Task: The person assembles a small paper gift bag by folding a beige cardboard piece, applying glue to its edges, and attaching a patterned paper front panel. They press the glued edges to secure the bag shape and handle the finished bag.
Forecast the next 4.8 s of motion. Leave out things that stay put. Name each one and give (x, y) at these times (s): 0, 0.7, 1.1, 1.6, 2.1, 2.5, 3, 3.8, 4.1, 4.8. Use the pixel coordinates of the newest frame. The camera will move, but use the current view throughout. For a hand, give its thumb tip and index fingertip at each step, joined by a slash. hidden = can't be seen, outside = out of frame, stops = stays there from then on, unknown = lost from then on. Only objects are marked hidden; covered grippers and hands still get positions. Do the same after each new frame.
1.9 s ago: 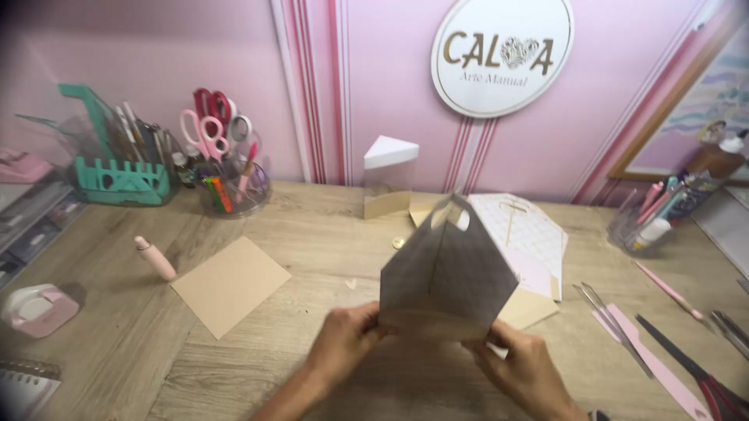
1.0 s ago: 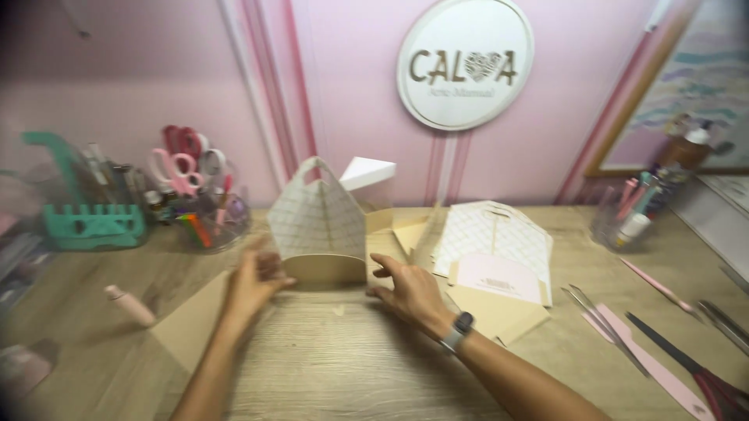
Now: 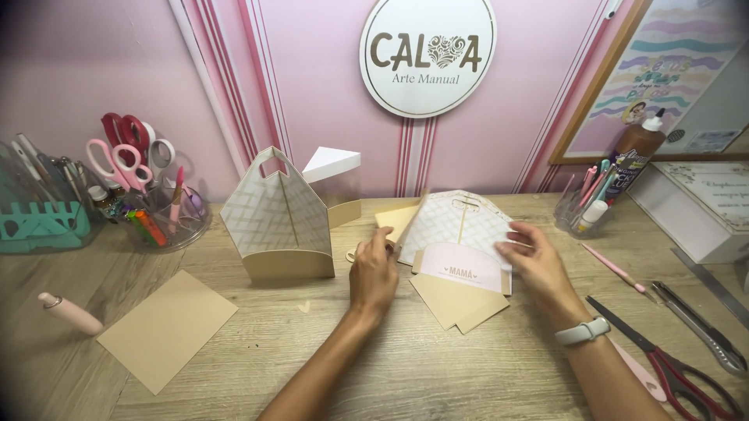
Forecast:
beige cardboard base with folded tabs: (400, 221) (405, 401) (390, 398) (360, 369) (357, 365) (353, 365) (356, 368) (349, 372) (349, 374) (358, 392)
left hand: (394, 253)/(391, 231) (357, 393)/(364, 384) (343, 416)/(382, 379) outside/(391, 417) (399, 403)/(393, 403) (392, 408)/(401, 398) (402, 406)/(395, 416) (403, 406)/(397, 414) (413, 414)/(403, 420) (343, 341)/(347, 324)
right hand: (498, 244)/(508, 224) (469, 396)/(446, 367) (438, 420)/(433, 394) (403, 403)/(411, 365) (398, 400)/(407, 378) (398, 391)/(404, 377) (394, 402)/(400, 382) (393, 401)/(401, 385) (393, 400)/(399, 386) (367, 389)/(363, 340)

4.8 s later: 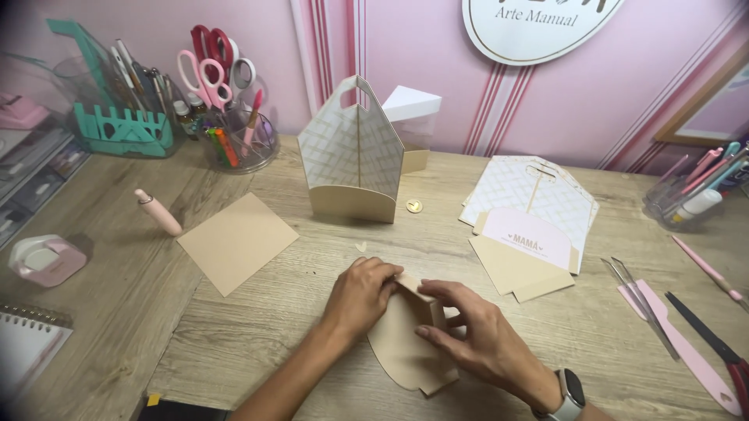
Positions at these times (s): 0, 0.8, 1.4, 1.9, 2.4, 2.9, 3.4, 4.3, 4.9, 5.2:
beige cardboard base with folded tabs: (407, 334) (394, 335) (400, 333) (403, 332) (405, 332) (413, 334) (436, 296) (429, 273) (416, 267) (419, 273)
white lattice-patterned paper panel: (532, 199) (532, 199) (532, 199) (532, 199) (532, 199) (532, 199) (532, 199) (525, 198) (581, 149) (550, 203)
left hand: (396, 286)/(401, 270) (402, 284)/(402, 281) (405, 278)/(398, 279) (403, 272)/(400, 277) (407, 279)/(404, 277) (401, 248)/(407, 257) (427, 314)/(414, 250) (378, 330)/(404, 288) (410, 323)/(402, 282) (445, 337)/(437, 291)
right hand: (420, 333)/(421, 287) (403, 336)/(400, 288) (407, 338)/(407, 289) (404, 338)/(407, 292) (406, 329)/(409, 292) (418, 310)/(423, 287) (441, 293)/(444, 290) (552, 201)/(574, 182) (676, 118)/(690, 111) (639, 160)/(651, 149)

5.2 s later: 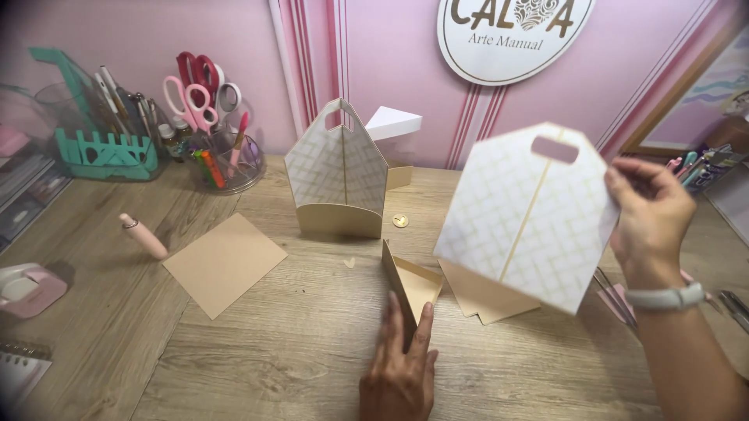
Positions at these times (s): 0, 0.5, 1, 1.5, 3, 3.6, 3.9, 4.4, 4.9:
beige cardboard base with folded tabs: (410, 290) (448, 289) (448, 289) (448, 289) (418, 303) (422, 306) (425, 297) (417, 302) (422, 309)
white lattice-patterned paper panel: (530, 216) (537, 288) (561, 252) (563, 270) (520, 264) stops
left hand: (438, 352)/(428, 307) (482, 304)/(472, 256) (542, 306)/(532, 252) (434, 251)/(426, 214) (397, 343)/(397, 303) (402, 355)/(400, 306) (388, 373)/(400, 308) (384, 377)/(387, 312) (386, 369)/(391, 316)
right hand: (608, 174)/(618, 164) (635, 249)/(614, 204) (535, 308)/(525, 263) (614, 307)/(574, 272) (433, 328)/(426, 290) (471, 330)/(463, 315) (400, 360)/(397, 358) (401, 369)/(390, 363) (427, 375)/(411, 354)

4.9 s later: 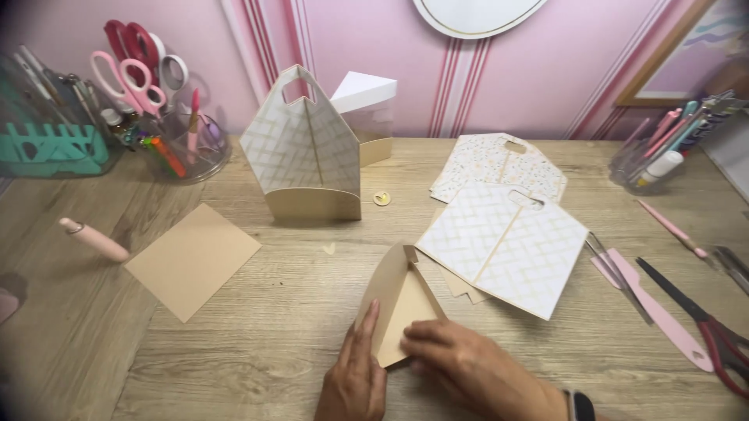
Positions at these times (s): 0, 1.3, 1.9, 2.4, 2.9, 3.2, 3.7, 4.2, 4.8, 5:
beige cardboard base with folded tabs: (401, 304) (400, 307) (401, 312) (427, 346) (447, 378) (446, 376) (435, 386) stops
small white glue bottle with yellow tip: (660, 167) (668, 159) (580, 176) (479, 243) (499, 253) (499, 260) (478, 256) stops
left hand: (374, 359)/(374, 304) (375, 355)/(365, 302) (370, 359)/(364, 311) (385, 317)/(391, 291) (441, 299)/(437, 299) (416, 300)/(436, 292) (422, 303)/(438, 300) (440, 325)/(446, 309) (425, 308)/(424, 300) (437, 316)/(426, 312)
right hand: (415, 364)/(397, 343) (649, 154)/(694, 153) (584, 189)/(562, 172) (447, 310)/(472, 233) (456, 318)/(495, 238) (450, 322)/(493, 249) (449, 330)/(469, 244) (452, 344)/(470, 253) stops

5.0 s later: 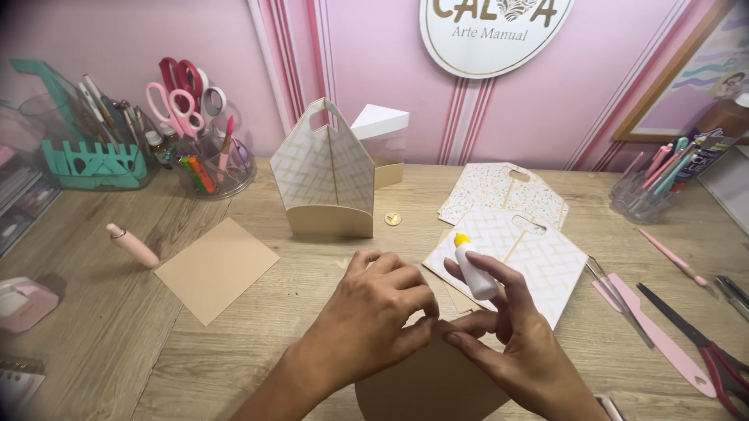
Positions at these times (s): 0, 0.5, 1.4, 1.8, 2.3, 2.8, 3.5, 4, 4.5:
beige cardboard base with folded tabs: (428, 378) (433, 371) (472, 321) (457, 322) (422, 321) (394, 329) (386, 328) stops
small white glue bottle with yellow tip: (475, 268) (491, 287) (517, 366) (525, 354) (518, 233) (480, 285) (448, 283) (444, 280) (456, 311)
left hand: (435, 318)/(425, 315) (436, 315)/(433, 314) (441, 336)/(434, 332) (361, 316)/(373, 312) (372, 338)/(333, 271) (373, 331)/(355, 297) (422, 384)/(438, 353) (420, 381)/(436, 352) (416, 383)/(430, 349)
right hand: (450, 342)/(468, 260) (461, 341)/(479, 294) (498, 397)/(502, 355) (506, 386)/(508, 345) (466, 286)/(514, 224) (463, 294)/(468, 280) (433, 286)/(463, 298) (430, 283)/(458, 295) (440, 315)/(464, 329)

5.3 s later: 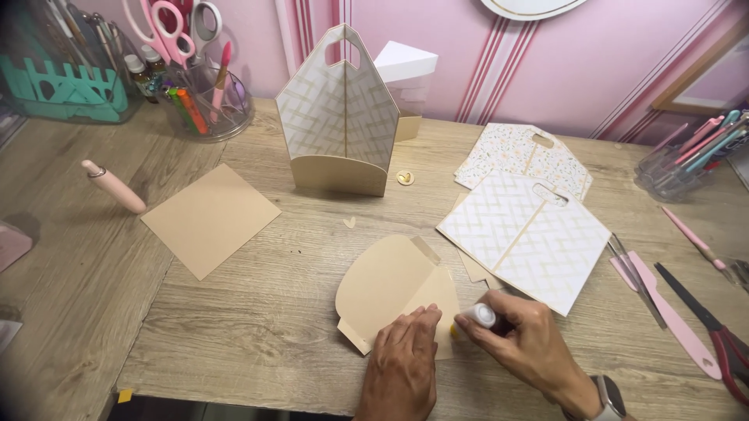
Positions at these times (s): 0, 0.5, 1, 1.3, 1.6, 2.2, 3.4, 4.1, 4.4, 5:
beige cardboard base with folded tabs: (398, 297) (398, 297) (414, 300) (412, 302) (413, 301) (407, 292) stops
small white glue bottle with yellow tip: (477, 318) (464, 261) (472, 258) (470, 261) (485, 290) (476, 313) (420, 332) (446, 326) (442, 322) (459, 291)
left hand: (432, 342)/(440, 312) (431, 340)/(440, 313) (432, 331)/(404, 284) (383, 337)/(382, 300) (382, 330)/(386, 293) (383, 331)/(381, 283) (373, 316)/(380, 276) (374, 317)/(381, 276) (374, 319)/(380, 277) (370, 319)/(366, 265)
right hand: (457, 323)/(488, 335) (447, 262)/(472, 279) (455, 264)/(472, 273) (453, 265)/(475, 280) (465, 296)/(487, 307) (457, 319)/(476, 330) (399, 345)/(429, 349) (424, 340)/(454, 343) (422, 333)/(452, 340) (446, 299)/(438, 294)

